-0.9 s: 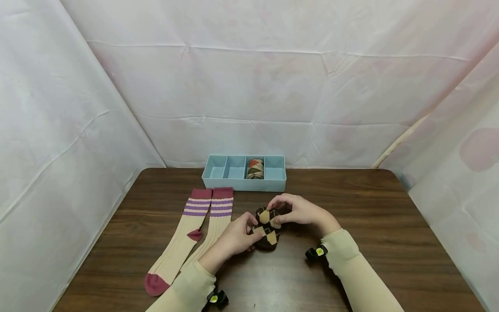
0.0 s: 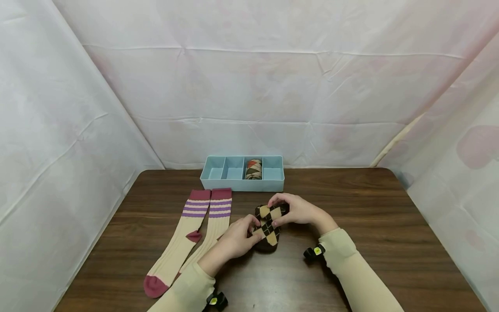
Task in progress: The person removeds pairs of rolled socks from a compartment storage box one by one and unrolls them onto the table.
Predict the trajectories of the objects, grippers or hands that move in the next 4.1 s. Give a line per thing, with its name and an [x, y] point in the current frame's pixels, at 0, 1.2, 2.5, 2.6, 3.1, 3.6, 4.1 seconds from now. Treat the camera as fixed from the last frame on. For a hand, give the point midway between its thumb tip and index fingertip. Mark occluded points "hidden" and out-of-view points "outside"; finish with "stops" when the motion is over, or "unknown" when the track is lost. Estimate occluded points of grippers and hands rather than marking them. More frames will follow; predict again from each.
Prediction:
brown argyle sock: [268, 228] [271, 233] [275, 235] stops
left hand: [260, 233] [264, 243] [266, 250] [266, 249] [266, 248] [267, 254] [268, 253]
right hand: [270, 215] [272, 213] [277, 209] [277, 211] [277, 206] [279, 203] [279, 210]

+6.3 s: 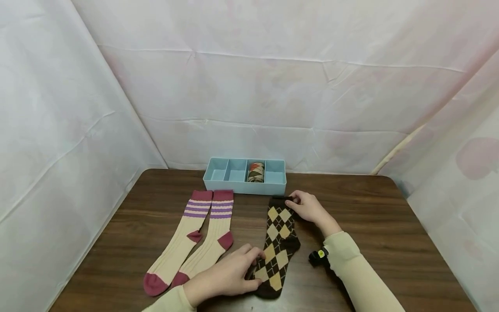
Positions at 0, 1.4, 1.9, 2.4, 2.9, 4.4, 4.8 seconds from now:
brown argyle sock: [278, 244] [279, 246] [280, 247] [282, 245] [282, 246] [256, 235] [253, 238]
left hand: [263, 273] [261, 280] [263, 285] [260, 279] [263, 278] [240, 265] [235, 266]
right hand: [287, 201] [286, 211] [288, 215] [291, 213] [291, 213] [269, 200] [264, 206]

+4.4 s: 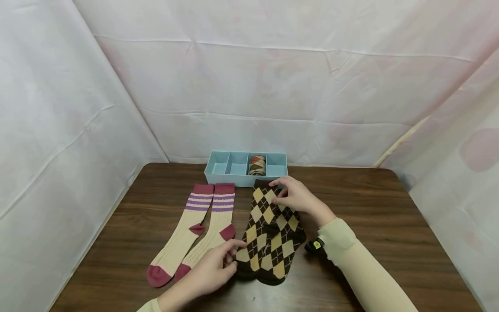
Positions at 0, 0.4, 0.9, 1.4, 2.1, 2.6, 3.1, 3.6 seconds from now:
left hand: [242, 258] [237, 259] [236, 264] [234, 265] [234, 265] [233, 262] [234, 256] [217, 205]
right hand: [270, 194] [265, 200] [263, 204] [261, 204] [260, 204] [261, 204] [263, 201] [268, 183]

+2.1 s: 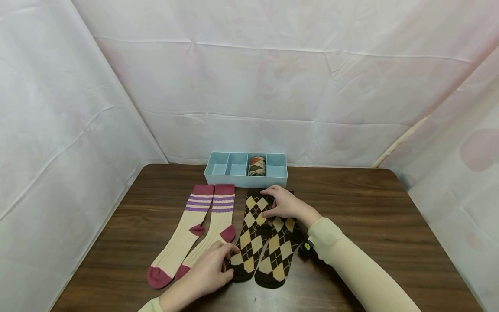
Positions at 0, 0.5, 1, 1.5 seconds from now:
left hand: [234, 266] [234, 263] [234, 257] [217, 206]
right hand: [260, 204] [261, 205] [263, 202] [269, 184]

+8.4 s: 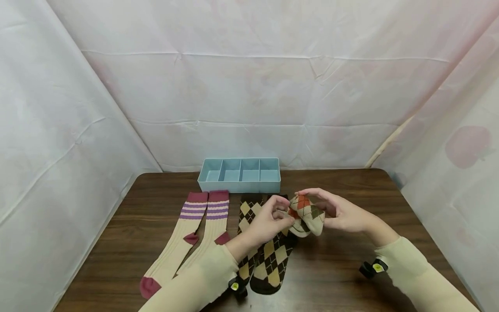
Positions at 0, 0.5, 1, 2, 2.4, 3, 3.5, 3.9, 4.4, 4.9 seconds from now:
beige and orange argyle sock pair: [306, 215] [310, 218] [322, 224] [332, 240] [332, 241] [335, 247] [334, 247] [335, 246] stops
left hand: [292, 213] [298, 218] [310, 227] [323, 248] [324, 251] [327, 253] [328, 257] [328, 257] [329, 260] [331, 264]
right hand: [309, 207] [326, 217] [326, 217] [333, 223] [335, 219] [334, 225] [337, 219] [337, 221] [341, 214] [340, 210]

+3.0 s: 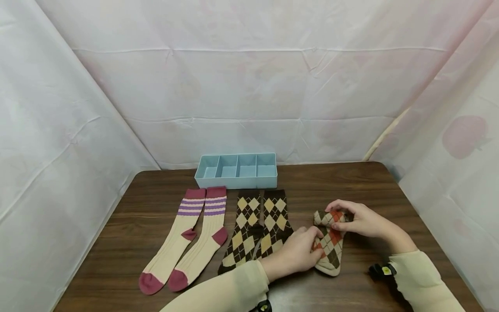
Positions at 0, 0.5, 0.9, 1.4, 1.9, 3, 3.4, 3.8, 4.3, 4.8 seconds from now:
left hand: [323, 246] [324, 250] [324, 251] [325, 254] [327, 258] stops
right hand: [330, 219] [333, 213] [333, 215] [337, 208] [336, 204] [335, 199] [338, 195] [339, 195] [335, 195] [334, 189]

